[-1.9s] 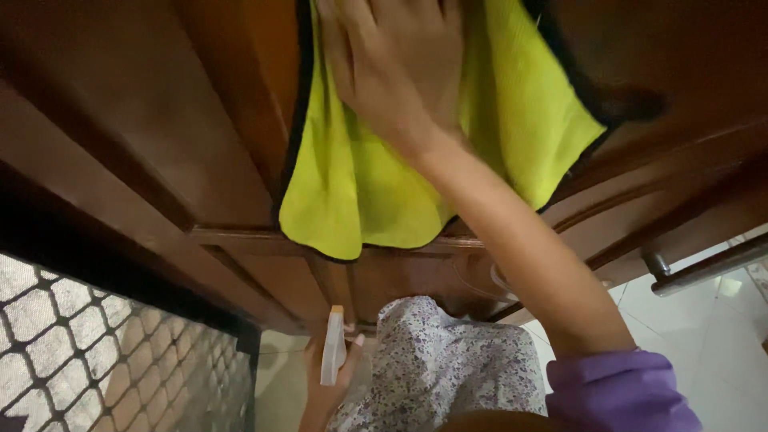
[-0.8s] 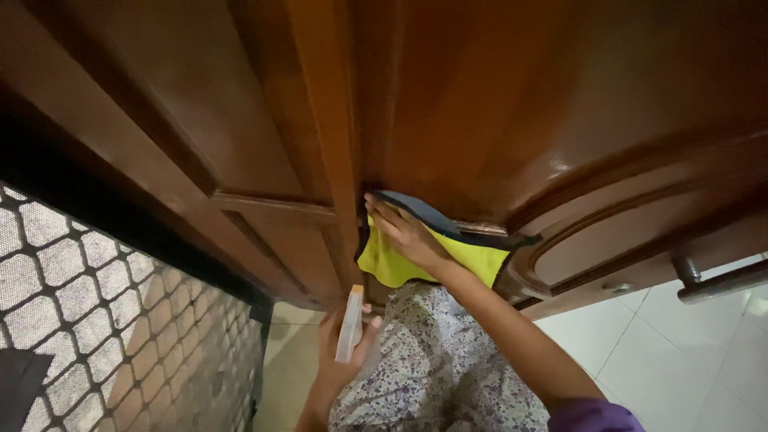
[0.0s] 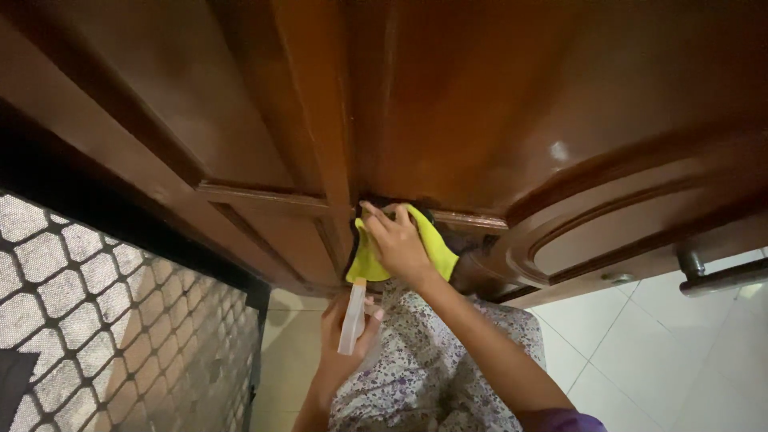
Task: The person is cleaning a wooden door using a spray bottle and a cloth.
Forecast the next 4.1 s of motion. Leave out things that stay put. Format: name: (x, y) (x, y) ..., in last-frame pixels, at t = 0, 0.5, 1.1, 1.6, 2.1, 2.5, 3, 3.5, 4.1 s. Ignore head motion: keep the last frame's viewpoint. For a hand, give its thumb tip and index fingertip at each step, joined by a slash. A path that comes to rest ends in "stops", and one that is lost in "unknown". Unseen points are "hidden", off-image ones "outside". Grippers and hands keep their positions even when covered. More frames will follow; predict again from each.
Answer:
yellow and grey cleaning cloth: (401, 242) (425, 249) (445, 259) (451, 263) (401, 259) (435, 274) (532, 226) (514, 203) (513, 195)
left hand: (379, 314)/(368, 303) (378, 313)/(367, 301) (393, 313)/(383, 302) (391, 313)/(382, 302) (381, 315)/(370, 304) (386, 315)/(375, 306) stops
right hand: (372, 235)/(369, 223) (405, 237)/(402, 225) (456, 252)/(454, 228) (427, 239)/(427, 217) (384, 240)/(377, 224) (469, 246)/(470, 228) (572, 210)/(590, 192) (525, 155)/(560, 136) (495, 143)/(541, 117)

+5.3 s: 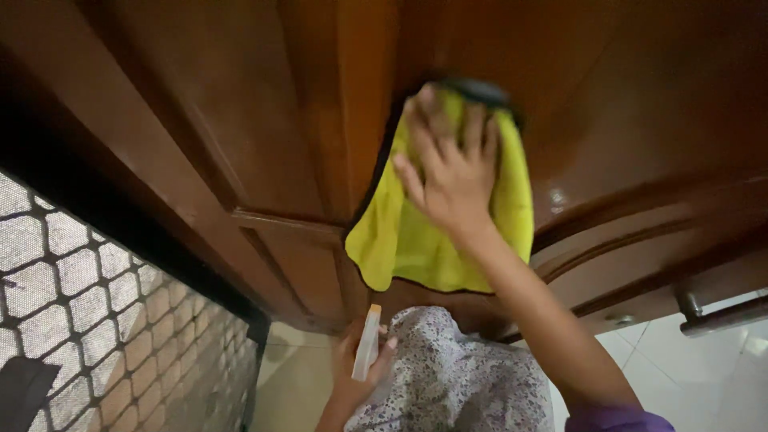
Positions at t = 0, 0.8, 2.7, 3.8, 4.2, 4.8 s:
yellow and grey cleaning cloth: (442, 192) (435, 244) hidden (764, 203) outside outside
right hand: (401, 152)/(414, 108) (397, 217)/(399, 178) unknown

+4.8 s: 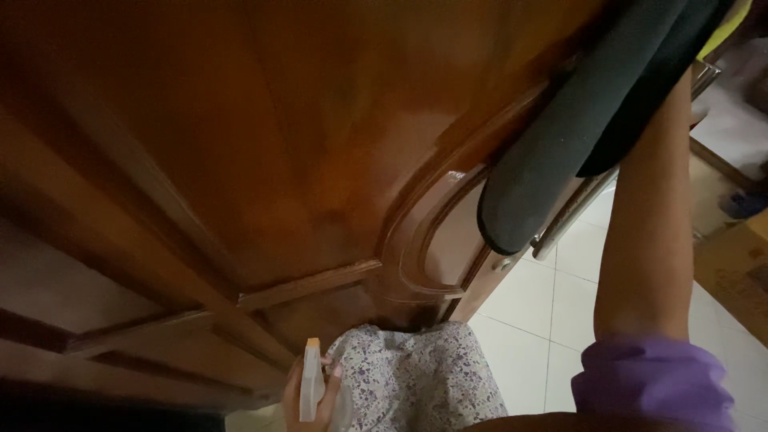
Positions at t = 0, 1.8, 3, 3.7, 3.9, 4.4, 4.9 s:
yellow and grey cleaning cloth: (600, 114) hidden (541, 255) (525, 257) (522, 263) (521, 281) (509, 292)

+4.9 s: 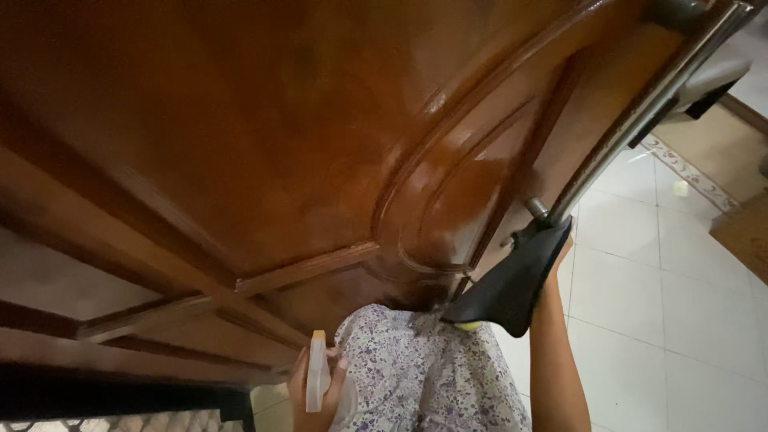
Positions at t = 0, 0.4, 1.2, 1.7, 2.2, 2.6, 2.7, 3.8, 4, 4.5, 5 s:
yellow and grey cleaning cloth: (514, 283) (519, 297) (529, 216) (550, 162) (529, 171) (526, 177) (544, 150) (516, 136) (495, 155) (442, 228) (430, 220)
clear spray bottle with orange nozzle: (319, 377) (324, 377) (318, 380) (319, 382) (321, 383) (324, 382) (322, 380) (322, 384) (318, 385) (328, 386) (308, 395)
left hand: (344, 362)/(331, 356) (348, 361)/(334, 355) (342, 364)/(330, 355) (342, 365)/(332, 357) (344, 366)/(332, 362) (347, 369)/(330, 358) (345, 368)/(325, 354) (342, 367)/(331, 362) (340, 367)/(330, 360) (351, 371)/(339, 366) (331, 378)/(320, 374)
right hand: (569, 218)/(540, 221) (561, 237)/(540, 247) (578, 161)/(600, 153) (623, 72)/(658, 44) (533, 120)/(570, 95) (514, 136)/(556, 109) (546, 107)/(593, 79) (533, 62)/(569, 21) (467, 118)/(499, 78) (395, 216)/(402, 202) (390, 194)/(406, 180)

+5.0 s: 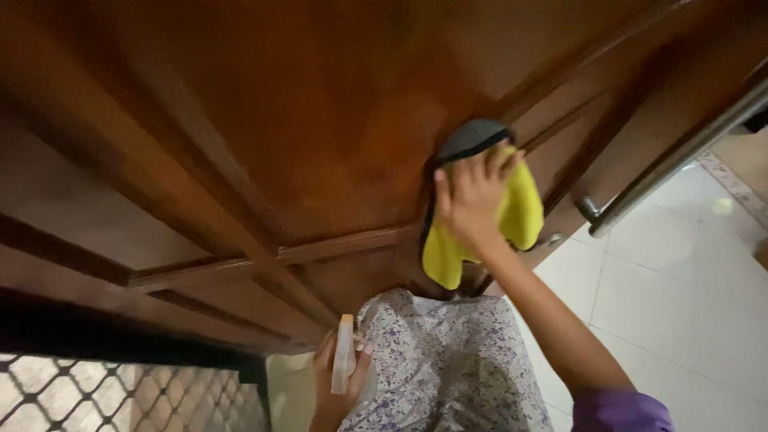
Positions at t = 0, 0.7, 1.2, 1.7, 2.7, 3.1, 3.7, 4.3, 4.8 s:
yellow and grey cleaning cloth: (480, 202) (497, 206) (505, 191) (520, 178) (594, 131) (581, 150) (578, 163) (563, 180) (559, 184)
clear spray bottle with orange nozzle: (344, 359) (368, 354) (361, 353) stops
left hand: (367, 346)/(357, 341) (390, 342)/(378, 336) (384, 342)/(372, 335) stops
right hand: (442, 172)/(459, 160) (480, 180)/(495, 166) (497, 147)/(545, 113) (526, 125)/(584, 98) (607, 63)/(672, 14) (608, 84)/(658, 60) (588, 113)/(646, 84) (567, 131)/(622, 109) (560, 141)/(611, 118)

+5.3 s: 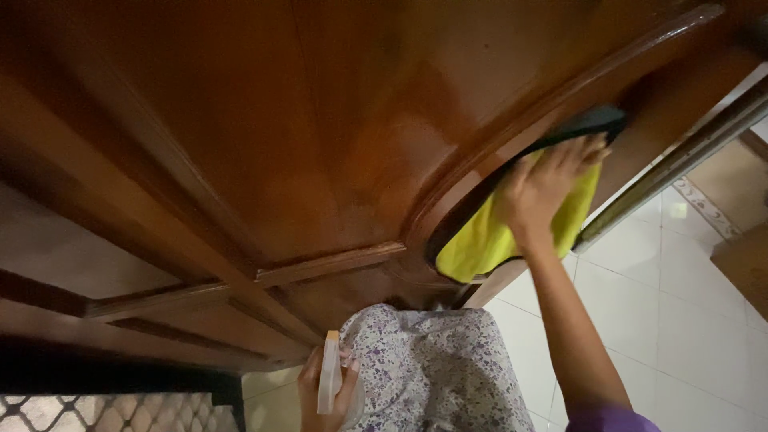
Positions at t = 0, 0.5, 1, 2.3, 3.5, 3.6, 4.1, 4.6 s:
yellow and grey cleaning cloth: (526, 198) (532, 197) (549, 183) (521, 180) (406, 277) (402, 279) (358, 291) (363, 294)
clear spray bottle with orange nozzle: (331, 377) (330, 375) (330, 376) (333, 378) (308, 392) (305, 393) (298, 394) (276, 397)
left hand: (354, 361)/(343, 354) (353, 363)/(342, 354) (355, 364)/(339, 352) (358, 364)/(347, 361) (332, 377)/(319, 369) (328, 379)/(317, 371) (322, 379)/(309, 370) (299, 380)/(286, 372)
right hand: (525, 154)/(575, 126) (526, 155)/(578, 126) (557, 135)/(604, 116) (483, 147)/(519, 115) (392, 271)/(370, 253) (393, 274)/(371, 256) (360, 277)/(337, 263) (351, 291)/(326, 273)

